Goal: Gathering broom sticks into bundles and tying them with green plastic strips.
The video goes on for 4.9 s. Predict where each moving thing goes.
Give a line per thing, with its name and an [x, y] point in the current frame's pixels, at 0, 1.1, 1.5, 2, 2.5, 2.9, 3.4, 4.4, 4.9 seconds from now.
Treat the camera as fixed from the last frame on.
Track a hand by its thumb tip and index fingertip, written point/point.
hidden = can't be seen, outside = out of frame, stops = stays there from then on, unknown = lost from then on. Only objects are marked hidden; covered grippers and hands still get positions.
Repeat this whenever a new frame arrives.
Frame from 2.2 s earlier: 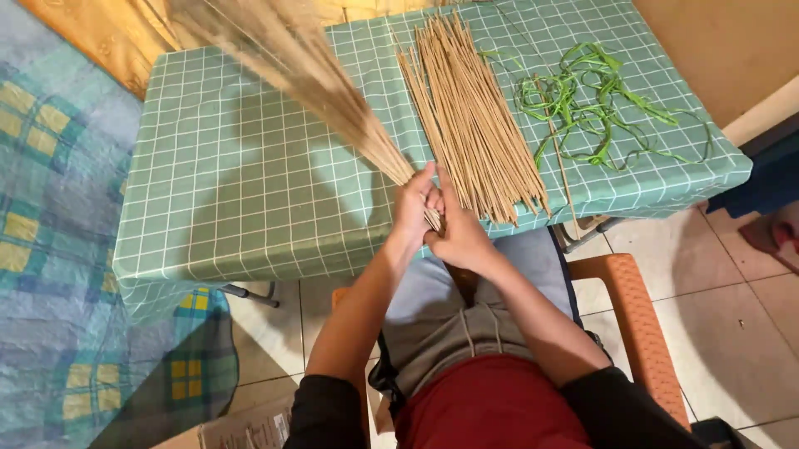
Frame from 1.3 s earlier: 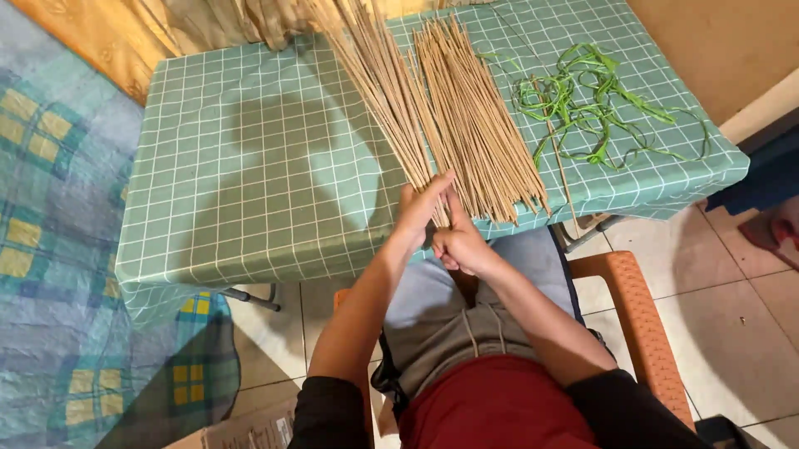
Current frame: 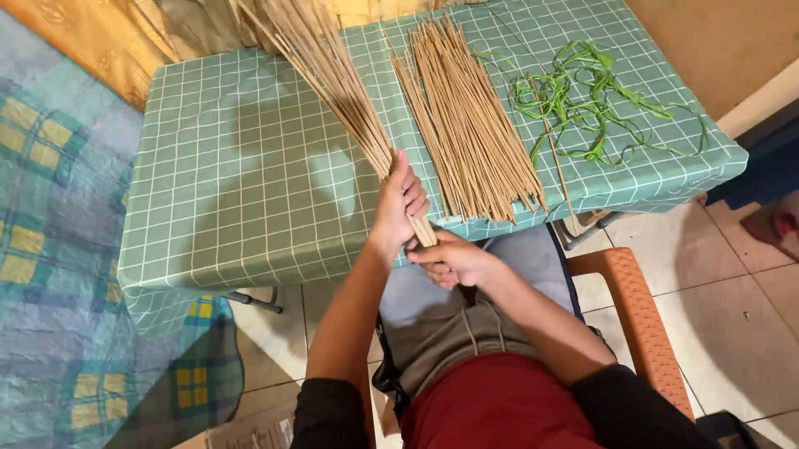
bundle of broom sticks: [352, 115] [326, 137] [323, 140] [332, 136] [406, 125] [415, 125] [403, 115] [385, 148] [389, 148]
left hand: [397, 151]/[403, 189] [377, 150]/[376, 179] [373, 149]/[374, 182] [376, 147]/[378, 178] [423, 170]/[423, 178] [437, 175]/[438, 186] [425, 167]/[436, 174] [407, 166]/[409, 181] [411, 168]/[413, 181]
right hand: [408, 255]/[413, 254] [425, 255]/[424, 234] [433, 251]/[437, 236] [419, 252]/[416, 234] [417, 247]/[418, 243] [422, 242]/[424, 237] [424, 240]/[427, 220] [471, 190]/[474, 192] [510, 193]/[505, 195]

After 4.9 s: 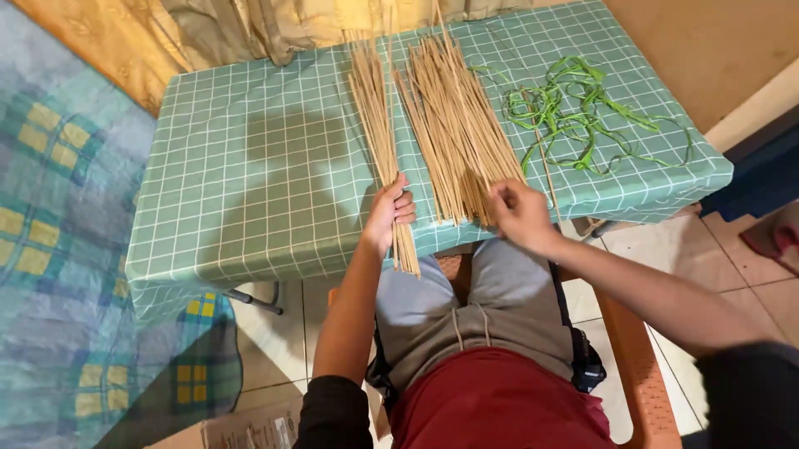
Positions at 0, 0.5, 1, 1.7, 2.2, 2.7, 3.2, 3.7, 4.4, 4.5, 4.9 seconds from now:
bundle of broom sticks: [383, 152] [379, 154] [437, 155] [387, 158] [390, 158] [391, 157] [394, 161] [396, 161] [404, 160] stops
single broom stick: [468, 125] [486, 137] [417, 147] hidden hidden hidden hidden hidden hidden hidden hidden
left hand: [404, 172]/[407, 185] [402, 172]/[403, 187] [464, 191]/[451, 205] [412, 175]/[414, 201] [422, 171]/[424, 197] [425, 179]/[414, 198] [426, 180]/[414, 198] [428, 181]/[416, 197] [438, 181]/[424, 193] [442, 181]/[426, 191] [434, 178]/[428, 193]
right hand: [498, 197]/[492, 198] [532, 234]/[523, 229] [471, 252]/[466, 248] [447, 289]/[449, 255] [441, 280]/[452, 224] [486, 228]/[495, 212] [513, 218]/[512, 212] [510, 231]/[507, 214] [451, 269]/[447, 252] [448, 275]/[445, 254] [446, 289]/[452, 275]

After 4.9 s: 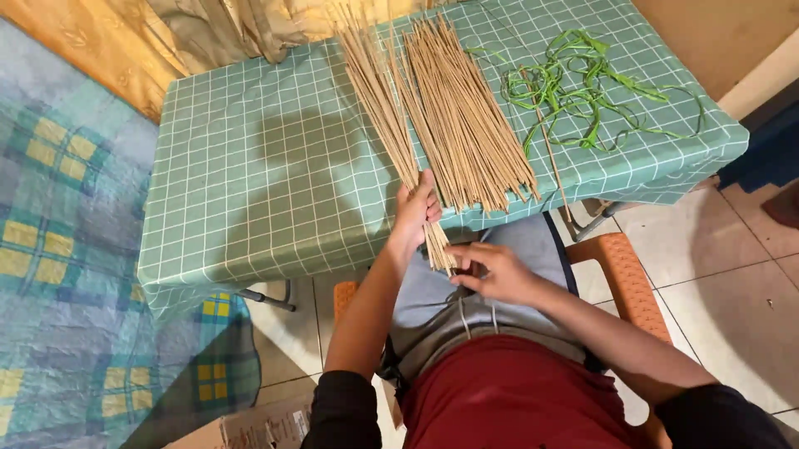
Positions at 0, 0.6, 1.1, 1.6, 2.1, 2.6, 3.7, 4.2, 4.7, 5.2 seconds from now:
bundle of broom sticks: [398, 150] [416, 154] [417, 153] [386, 149] [368, 141] [385, 137] [350, 182] [346, 197] [344, 196] [350, 171]
green plastic strip: hidden hidden hidden hidden hidden hidden hidden [558, 83] [554, 77] [437, 125]
left hand: [431, 168]/[427, 184] [446, 169]/[443, 198] [456, 180]/[450, 178] [437, 179]/[431, 179] [450, 190]/[451, 202] [467, 196]/[465, 216] [442, 193]/[455, 203] [413, 184]/[422, 185] [417, 178]/[431, 182] [421, 135]/[447, 135]
right hand: [450, 280]/[456, 265] [455, 284]/[452, 234] [460, 302]/[459, 225] [460, 289]/[457, 222] [463, 269]/[466, 256] [457, 257]/[473, 265] [482, 248]/[491, 218] [554, 128]/[537, 114] [585, 58]/[580, 52] [454, 155]/[458, 158]

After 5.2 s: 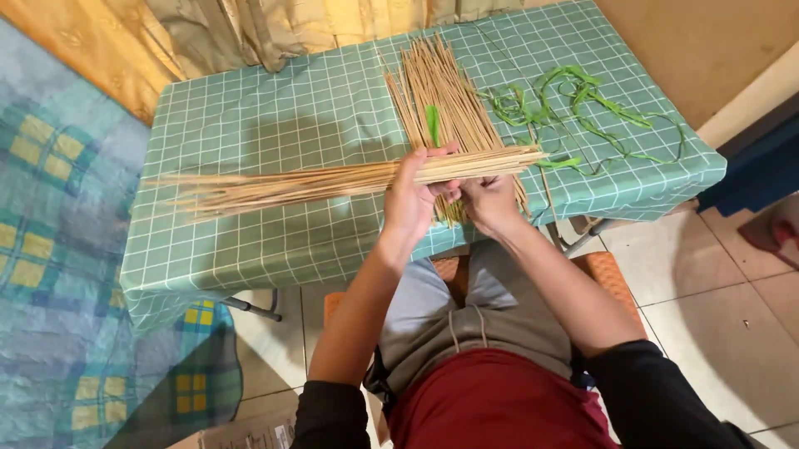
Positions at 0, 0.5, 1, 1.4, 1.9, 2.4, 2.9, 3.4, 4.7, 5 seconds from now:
bundle of broom sticks: [350, 181] [302, 151] [295, 164] [296, 188] [320, 175] [317, 173] [312, 165] [320, 168] [298, 211] [297, 213]
green plastic strip: [436, 140] [437, 171] [436, 168] [439, 174] [445, 212] [432, 198] [419, 182] [434, 200] [437, 180] [436, 201]
left hand: [421, 149]/[445, 150] [414, 133]/[417, 134] [417, 154]/[427, 153] [422, 163]/[437, 169] [416, 185]/[431, 195] [397, 166]/[420, 182] [386, 153]/[391, 161] [402, 168]/[422, 181] [404, 167]/[420, 171] [411, 190]/[423, 184]
right hand: [451, 169]/[455, 173] [472, 170]/[463, 170] [464, 175]/[452, 180] [466, 178]/[454, 181] [483, 145]/[478, 137] [445, 207]/[447, 208] [461, 201]/[423, 192] [463, 158]/[442, 163] [464, 198]/[461, 199] [448, 198]/[444, 191]

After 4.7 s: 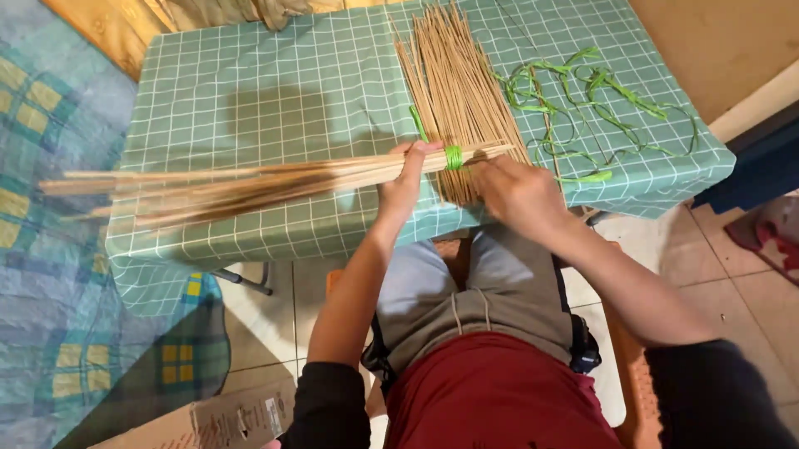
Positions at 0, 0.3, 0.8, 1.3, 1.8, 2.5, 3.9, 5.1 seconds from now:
bundle of broom sticks: [306, 181] [303, 184] [312, 175] [317, 173] [308, 171] [318, 155] [319, 130] [435, 106]
green plastic strip: [453, 157] [449, 180] [457, 187] [442, 177] [446, 178] [434, 184] [435, 199] [452, 180]
left hand: [423, 141]/[439, 146] [426, 167]/[438, 161] [439, 176]/[444, 166] [434, 177]/[431, 165] [449, 184]/[444, 177] [447, 171]/[446, 167] [422, 161]/[410, 161] [393, 155]/[394, 142]
right hand: [482, 178]/[478, 179] [464, 177]/[461, 170] [455, 168]/[485, 162] [452, 180]/[447, 170] [447, 183]/[467, 166] [449, 195]/[442, 186] [457, 205]/[470, 221] [443, 191]/[449, 134]

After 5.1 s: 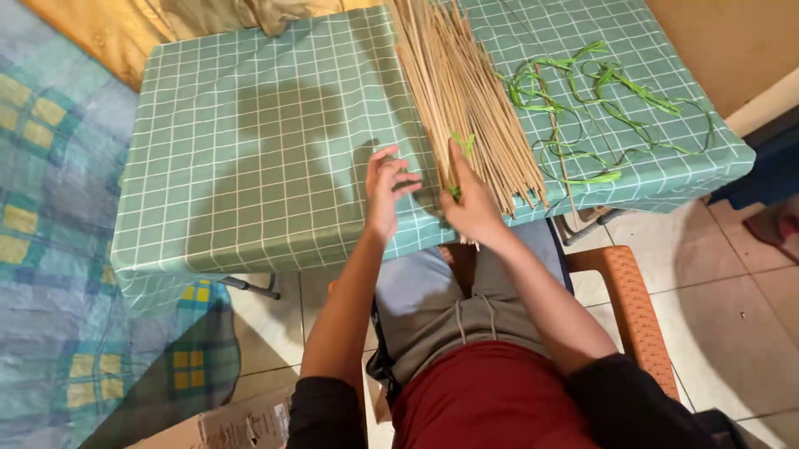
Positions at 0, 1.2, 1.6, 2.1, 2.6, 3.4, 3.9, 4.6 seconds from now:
bundle of broom sticks: [437, 112] [408, 129] stops
green plastic strip: [456, 187] [439, 191] stops
thin bunch of a few broom sticks: hidden hidden hidden hidden [351, 166] [320, 192] [341, 180] [351, 221]
left hand: [395, 162]/[395, 149] [392, 160]/[396, 158] [393, 162]/[401, 164] [421, 163]/[429, 158] [397, 153]/[415, 171] [321, 156]/[355, 172] [363, 157]/[389, 163] [383, 185]/[410, 200]
right hand: [447, 199]/[451, 140] [512, 169]/[515, 173] [536, 171]/[542, 160] [513, 156]/[506, 155] [455, 183]/[458, 183] [438, 231]/[441, 225] [492, 167]/[490, 166] [474, 183]/[480, 174]

